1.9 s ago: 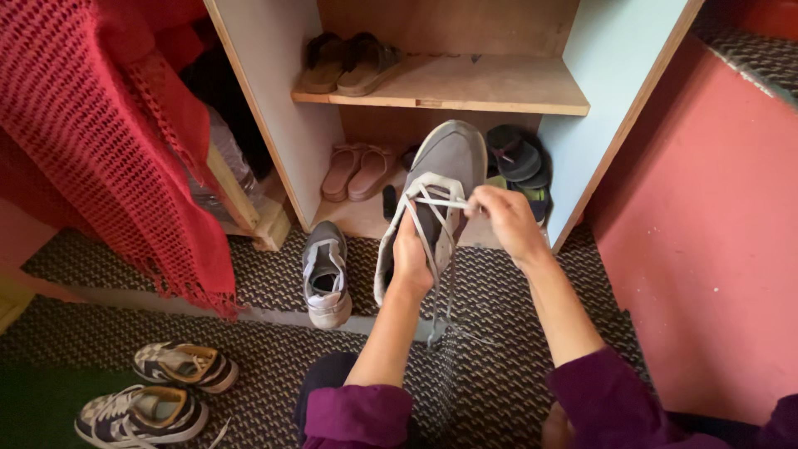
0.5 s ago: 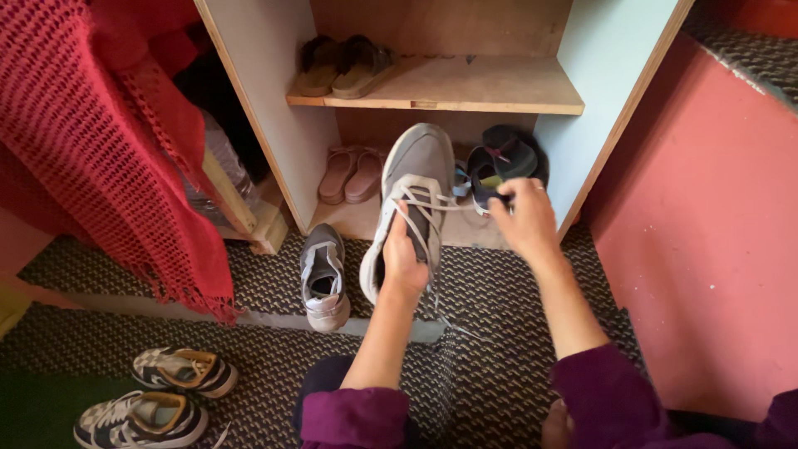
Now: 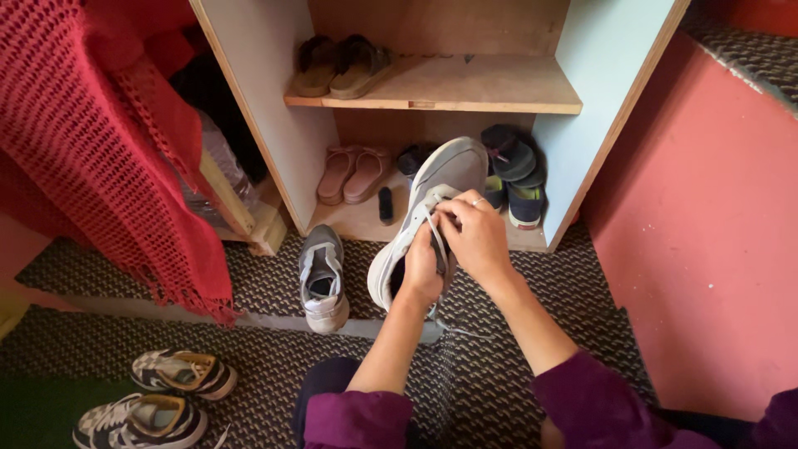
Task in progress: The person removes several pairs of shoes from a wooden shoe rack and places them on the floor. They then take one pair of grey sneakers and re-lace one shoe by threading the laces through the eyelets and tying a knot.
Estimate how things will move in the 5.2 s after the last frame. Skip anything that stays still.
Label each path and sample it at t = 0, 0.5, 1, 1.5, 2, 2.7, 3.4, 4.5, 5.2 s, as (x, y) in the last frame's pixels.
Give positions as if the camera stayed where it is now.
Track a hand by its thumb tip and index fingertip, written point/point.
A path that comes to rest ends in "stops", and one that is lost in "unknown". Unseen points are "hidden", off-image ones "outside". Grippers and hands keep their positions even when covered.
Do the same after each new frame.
grey sneaker: (428, 215) (396, 209) (426, 210) (428, 212) (388, 201) (427, 210) (431, 216) (429, 216) (425, 212)
light grey shoelace: (438, 231) (420, 202) (432, 210) (434, 214) (414, 210) (440, 215) (445, 239) (453, 231) (448, 217)
left hand: (429, 218)/(448, 216) (387, 204)/(402, 187) (422, 216)/(443, 211) (423, 212)/(442, 205) (370, 201)/(386, 184) (433, 218)/(451, 214) (413, 210)/(448, 204) (409, 209)/(439, 200) (397, 205)/(426, 196)
right hand: (437, 215)/(439, 206) (502, 200)/(507, 202) (435, 217)/(437, 206) (442, 216)/(450, 213) (519, 194)/(525, 194) (442, 220)/(445, 217) (445, 215)/(449, 209) (453, 205)/(451, 209) (469, 215)/(467, 226)

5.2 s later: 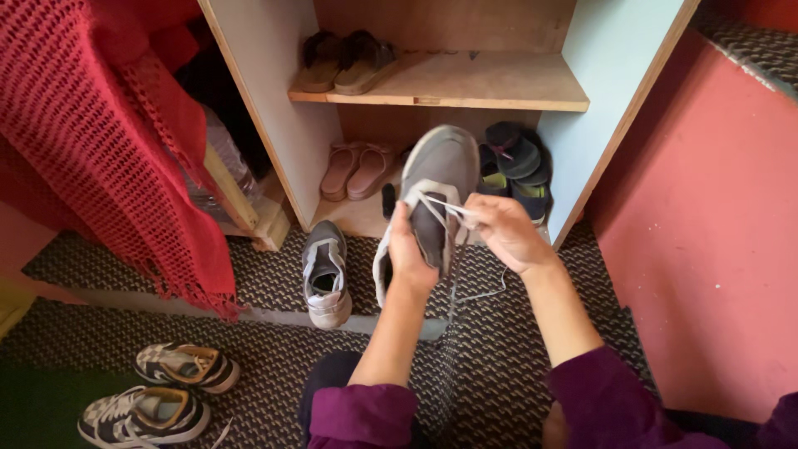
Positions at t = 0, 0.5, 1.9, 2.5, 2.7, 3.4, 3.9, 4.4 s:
grey sneaker: (428, 210) (431, 215) (434, 219) (414, 210) (432, 212) (492, 141) (529, 162) (517, 165)
light grey shoelace: (451, 215) (457, 229) (448, 221) (442, 213) (452, 218) (520, 151) (559, 166) (530, 146)
left hand: (400, 202)/(429, 194) (413, 205)/(446, 199) (418, 207)/(449, 201) (388, 203)/(415, 186) (408, 202)/(438, 191) (471, 131)/(502, 123) (507, 153)/(542, 145) (505, 157)/(540, 152)
right hand: (472, 213)/(471, 223) (460, 201)/(459, 200) (447, 211)/(455, 209) (491, 200)/(501, 201) (455, 203)/(465, 197) (532, 135)/(544, 134) (570, 151)/(582, 144) (531, 155)/(539, 157)

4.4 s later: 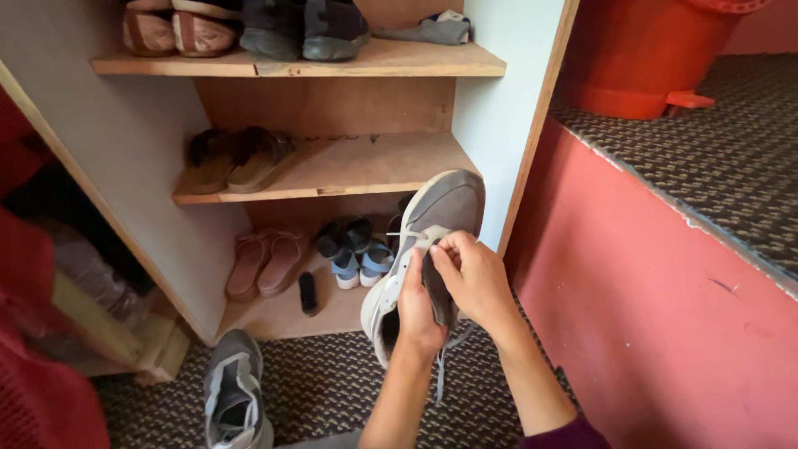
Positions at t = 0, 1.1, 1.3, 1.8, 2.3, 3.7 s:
light grey shoelace: (433, 242) (460, 278) (461, 288) (469, 277) (462, 303) (483, 287)
right hand: (435, 252)/(444, 251) (461, 248)/(467, 248) (462, 250)/(470, 254) (471, 253)/(459, 262) (529, 226)/(519, 230) (484, 251)/(477, 259)

